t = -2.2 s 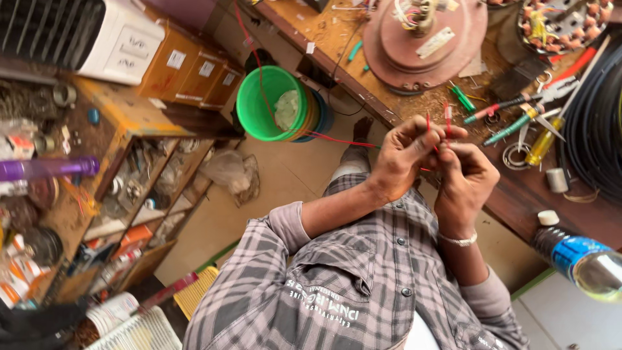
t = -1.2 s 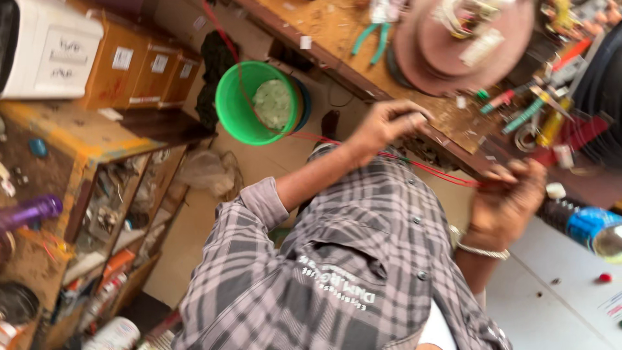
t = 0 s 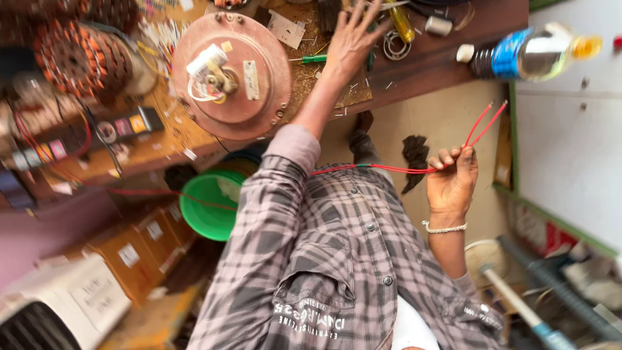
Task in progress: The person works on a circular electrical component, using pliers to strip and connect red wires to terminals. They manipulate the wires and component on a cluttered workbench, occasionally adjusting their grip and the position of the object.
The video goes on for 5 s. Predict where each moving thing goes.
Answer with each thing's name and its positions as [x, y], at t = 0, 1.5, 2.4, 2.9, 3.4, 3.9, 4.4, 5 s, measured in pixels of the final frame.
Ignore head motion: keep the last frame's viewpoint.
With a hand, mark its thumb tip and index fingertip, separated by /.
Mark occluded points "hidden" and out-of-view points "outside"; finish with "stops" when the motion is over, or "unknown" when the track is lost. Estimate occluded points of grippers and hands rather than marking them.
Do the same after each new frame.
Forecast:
red test wire: [389, 168] [353, 110] [301, 122] [307, 139] [285, 139] [286, 139] [277, 144] [270, 133]
pliers with taped green handles: hidden [228, 112] [128, 168] [137, 154] [134, 191] [140, 189] [128, 200] [129, 206]
round pink fan motor with white capacitor: [231, 78] [231, 78] [231, 78] [209, 113] [223, 149] [228, 148] [217, 150] [218, 152]
left hand: [358, 36]/[391, 12] [201, 111]/[213, 105] [120, 188]/[100, 164] [91, 181]/[83, 136] [77, 219]/[82, 168] [79, 217]/[84, 162] [78, 234]/[65, 175] [80, 239]/[81, 180]
right hand: [473, 151]/[467, 150] [451, 30]/[449, 31] [370, 45]/[371, 45] [300, 111]/[303, 109] [295, 141]/[302, 136] [296, 143]/[303, 140] [292, 144]/[297, 144] [287, 127]/[290, 121]

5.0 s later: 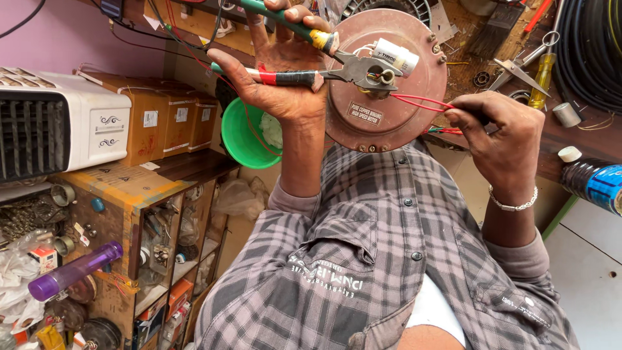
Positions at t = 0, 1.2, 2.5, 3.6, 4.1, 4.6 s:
red test wire: [426, 102] [419, 83] [376, 95] [383, 102] [384, 105] [393, 107]
pliers with taped green handles: [321, 62] [309, 61] [272, 76] [287, 68] [296, 65] [306, 62]
round pink fan motor with white capacitor: [383, 81] [366, 72] [328, 78] [343, 76] [352, 75] [361, 72]
left hand: [204, 60]/[254, 5] [197, 68]/[233, 15] [176, 98]/[188, 35] [187, 76]/[211, 24] [196, 67]/[225, 19] [199, 59]/[230, 9]
right hand: [449, 108]/[457, 106] [446, 83]/[449, 83] [390, 107]/[394, 99] [392, 117]/[395, 108] [391, 119]/[394, 111] [400, 122]/[402, 112]

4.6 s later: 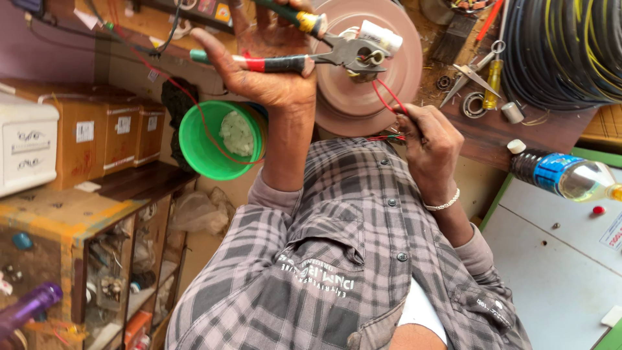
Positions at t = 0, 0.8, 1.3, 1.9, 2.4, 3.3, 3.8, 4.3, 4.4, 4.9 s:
red test wire: [392, 100] [410, 114] [440, 165] [436, 168] [404, 165] [402, 154] [406, 148] [402, 167] [409, 176] [397, 160]
pliers with taped green handles: [314, 48] [390, 36] [373, 32] [370, 32] [324, 54] [291, 69] [310, 56] stops
round pink fan motor with white capacitor: [363, 64] [412, 66] [408, 60] [412, 57] [409, 57] stops
left hand: [192, 40]/outside [232, 34]/outside [256, 29]/outside [274, 29]/outside unknown
right hand: [398, 115]/[401, 105] [422, 129]/[426, 117] [546, 164]/[538, 155] [544, 162]/[536, 156] [538, 140]/[528, 132] [522, 103]/[512, 99] [524, 115]/[516, 111] [484, 180]/[480, 177] [472, 192]/[467, 187] [438, 196]/[439, 189]

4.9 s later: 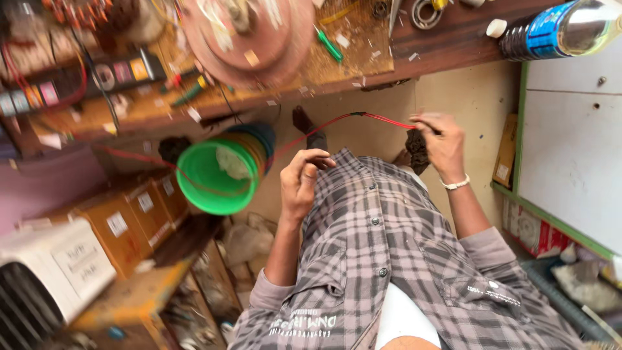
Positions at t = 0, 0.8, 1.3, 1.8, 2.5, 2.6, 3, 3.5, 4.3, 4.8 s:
red test wire: [358, 114] [184, 237] stops
left hand: [315, 163]/[325, 154] outside outside [248, 211]/[249, 207] [256, 179]/[252, 176] [259, 168]/[256, 163] [216, 167]/[221, 162] [247, 134]/[252, 128] [263, 25]/[262, 8] outside
right hand: [418, 126]/[415, 118] [545, 141]/[536, 132] outside [301, 12]/[299, 18] outside outside outside outside outside outside

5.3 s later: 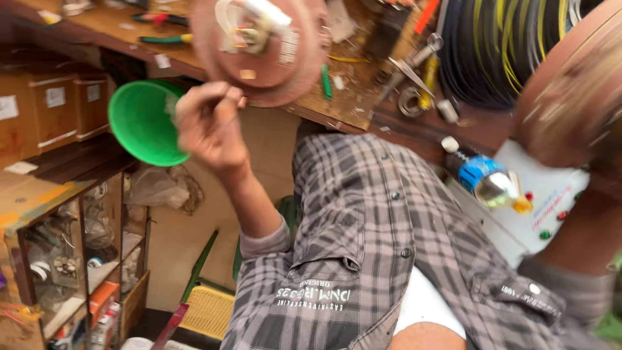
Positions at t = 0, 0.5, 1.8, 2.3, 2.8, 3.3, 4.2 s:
round pink fan motor with white capacitor: [259, 41] [287, 33] hidden hidden hidden hidden hidden
copper-wound stator on pink cover: [575, 97] [412, 106] [455, 83] stops
plastic oil bottle with blue label: [486, 181] [486, 181] [486, 181] [486, 181] [486, 181] [484, 168] hidden
white bottle cap: [450, 145] [450, 145] [450, 145] [450, 145] [450, 145] [436, 131] hidden
left hand: [225, 90]/[220, 83] [290, 55]/[288, 12] unknown
right hand: [584, 74]/[558, 74] [457, 116]/[443, 103] [421, 161]/[415, 151] [446, 240]/[441, 234] [428, 192]/[429, 186] [460, 174]/[511, 169] [486, 158]/[484, 155]

